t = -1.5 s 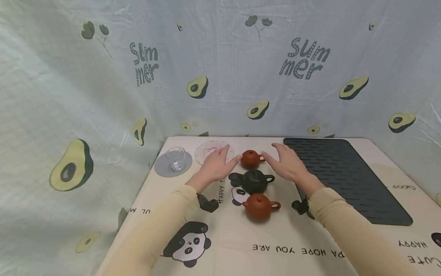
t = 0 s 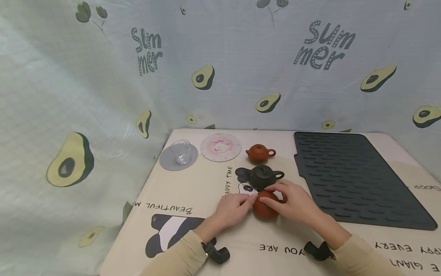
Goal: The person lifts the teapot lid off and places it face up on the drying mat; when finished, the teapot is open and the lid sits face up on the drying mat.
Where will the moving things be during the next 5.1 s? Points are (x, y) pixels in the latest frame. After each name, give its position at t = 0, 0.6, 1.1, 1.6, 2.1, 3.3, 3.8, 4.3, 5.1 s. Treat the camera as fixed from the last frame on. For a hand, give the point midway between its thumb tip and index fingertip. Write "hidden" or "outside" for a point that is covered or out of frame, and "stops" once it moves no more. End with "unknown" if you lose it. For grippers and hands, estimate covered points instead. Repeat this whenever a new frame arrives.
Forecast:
red clay teapot lid: (266, 198) (265, 198) (268, 195) (273, 190) (277, 189) (276, 186) (296, 190) (319, 185) (364, 169)
right hand: (260, 196) (263, 198) (265, 189) (270, 183) (276, 181) (279, 183) (286, 186) (310, 183) (362, 169)

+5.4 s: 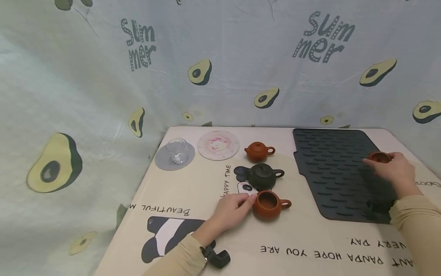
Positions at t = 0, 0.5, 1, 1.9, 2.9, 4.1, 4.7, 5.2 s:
red clay teapot lid: (380, 159) (384, 167) (381, 166) stops
left hand: (248, 203) (249, 203) (248, 203) (247, 204) (247, 198) (244, 173) stops
right hand: (378, 159) (384, 169) (384, 168) (333, 141) (261, 166) stops

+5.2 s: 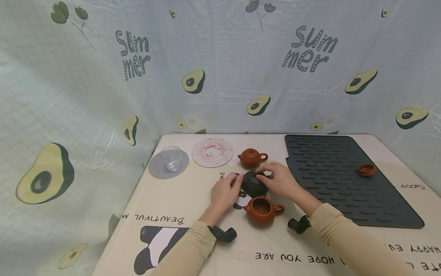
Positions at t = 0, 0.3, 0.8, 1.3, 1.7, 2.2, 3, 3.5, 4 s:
black teapot lid: (256, 178) (256, 178) (256, 177) (260, 175) (267, 173) (275, 170) (291, 168) (300, 174) (313, 171)
right hand: (254, 175) (253, 175) (254, 175) (259, 172) (267, 170) (276, 166) (289, 165) (296, 164) (304, 166)

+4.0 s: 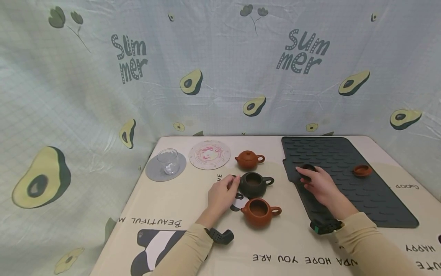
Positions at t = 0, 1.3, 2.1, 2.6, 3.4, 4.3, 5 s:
black teapot lid: (308, 171) (328, 168) stops
left hand: (236, 181) (236, 181) (236, 181) (234, 181) (234, 181) (231, 172) (233, 161)
right hand: (300, 166) (324, 166) (326, 167) (313, 158) (282, 148) (249, 151) (244, 153)

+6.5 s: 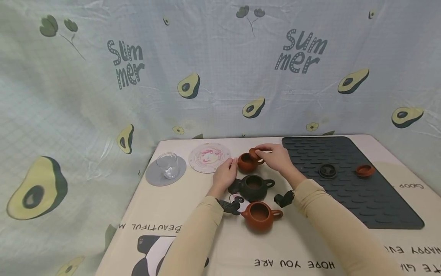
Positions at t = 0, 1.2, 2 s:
red clay teapot lid: (254, 153) (288, 160) (298, 164)
right hand: (253, 150) (289, 154) (289, 161)

